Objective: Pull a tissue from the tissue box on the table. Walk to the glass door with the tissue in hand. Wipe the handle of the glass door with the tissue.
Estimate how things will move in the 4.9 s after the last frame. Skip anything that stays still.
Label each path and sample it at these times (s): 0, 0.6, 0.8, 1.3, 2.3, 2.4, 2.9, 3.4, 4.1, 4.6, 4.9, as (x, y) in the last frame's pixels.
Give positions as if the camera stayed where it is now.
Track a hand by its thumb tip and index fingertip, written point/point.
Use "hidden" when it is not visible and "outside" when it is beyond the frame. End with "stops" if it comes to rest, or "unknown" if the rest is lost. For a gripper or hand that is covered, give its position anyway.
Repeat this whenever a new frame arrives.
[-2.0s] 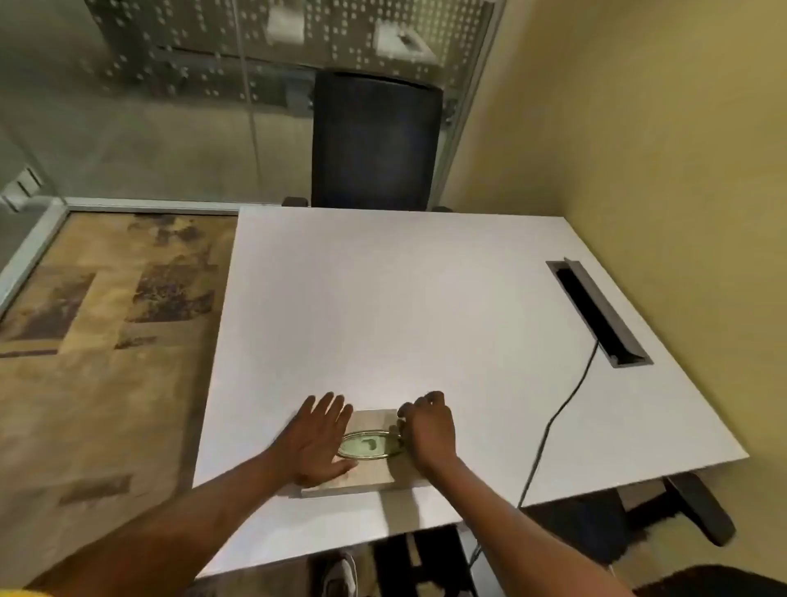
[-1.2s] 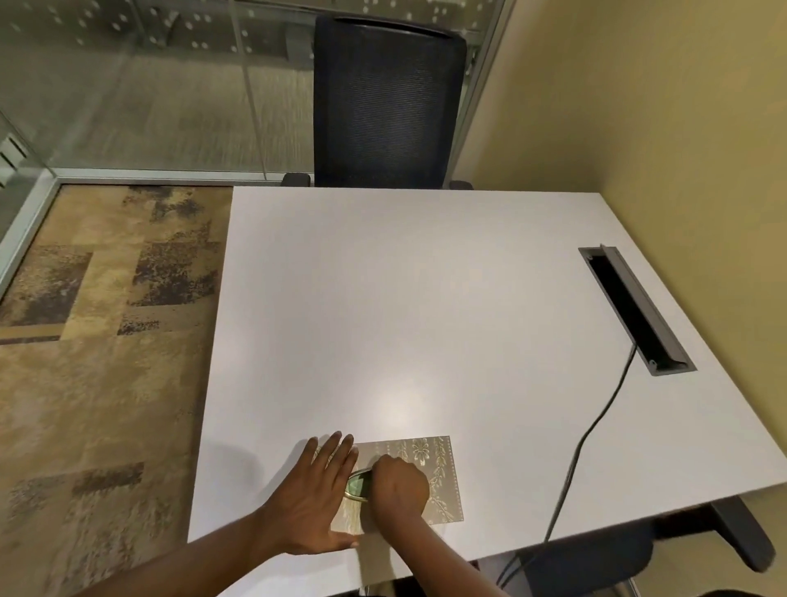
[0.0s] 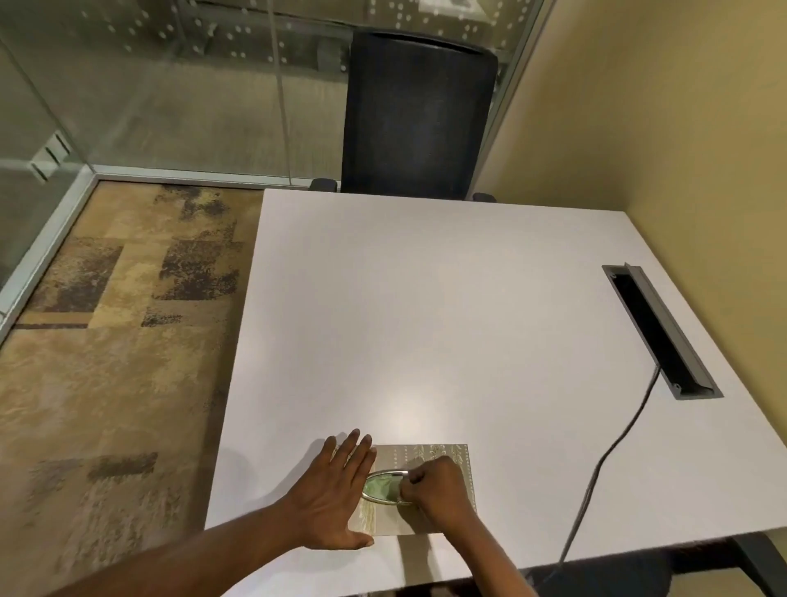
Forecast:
white tissue: hidden (321, 486) (176, 534) hidden hidden hidden hidden hidden hidden hidden hidden
left hand: (374, 537)/(357, 460) (327, 480)/(331, 466) (157, 530)/(169, 541) unknown
right hand: (404, 491)/(416, 507) (335, 486)/(330, 492) (202, 498)/(174, 532) unknown

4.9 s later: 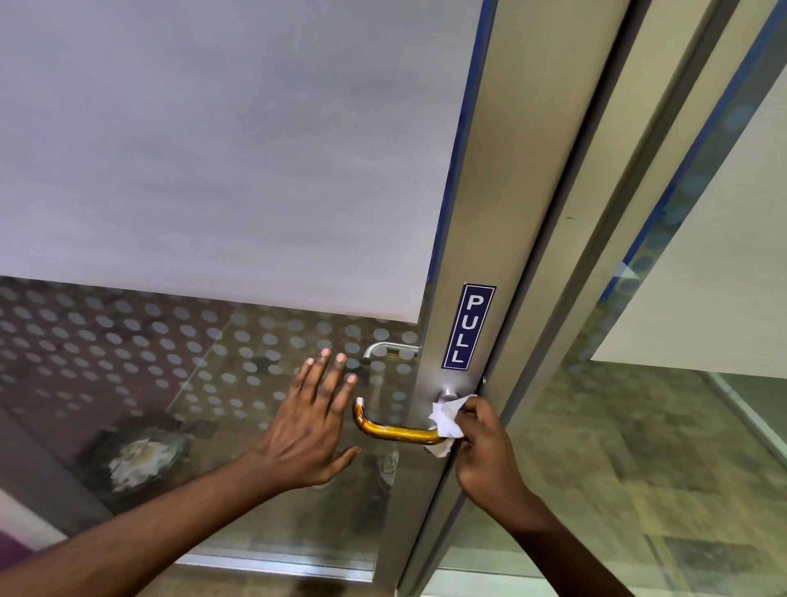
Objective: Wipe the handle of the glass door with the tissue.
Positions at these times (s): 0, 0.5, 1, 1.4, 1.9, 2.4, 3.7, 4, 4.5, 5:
white tissue: (448, 420) (442, 419) (436, 421) (415, 443) (364, 431) hidden (445, 431) (428, 433) (362, 440) (305, 426)
left hand: (362, 445)/(349, 368) (356, 444)/(350, 367) (346, 445)/(337, 369) (342, 446)/(334, 370) (323, 434)/(327, 365) (306, 431)/(313, 364) (291, 424)/(294, 359) (291, 422)/(292, 359) (287, 426)/(293, 359) (274, 424)/(278, 362)
right hand: (459, 442)/(431, 411) (450, 409)/(448, 410) (438, 422)/(435, 414) (410, 445)/(418, 415) (363, 438)/(381, 414) (354, 422)/(361, 410) (457, 436)/(450, 413) (433, 452)/(430, 416) (355, 458)/(355, 418) (307, 434)/(307, 405)

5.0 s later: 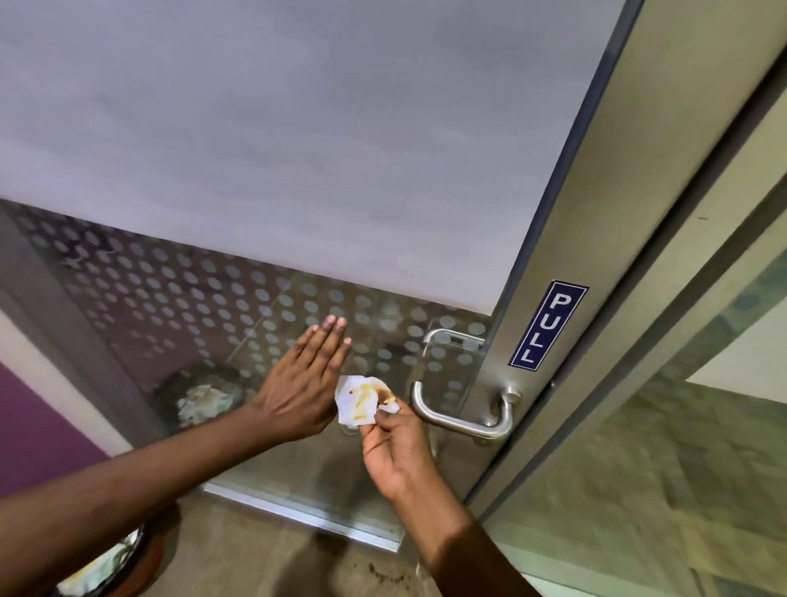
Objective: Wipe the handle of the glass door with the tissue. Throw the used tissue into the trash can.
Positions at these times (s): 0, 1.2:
white tissue: (363, 401) outside
left hand: (332, 394)/(340, 335) outside
right hand: (363, 409)/(366, 381) outside

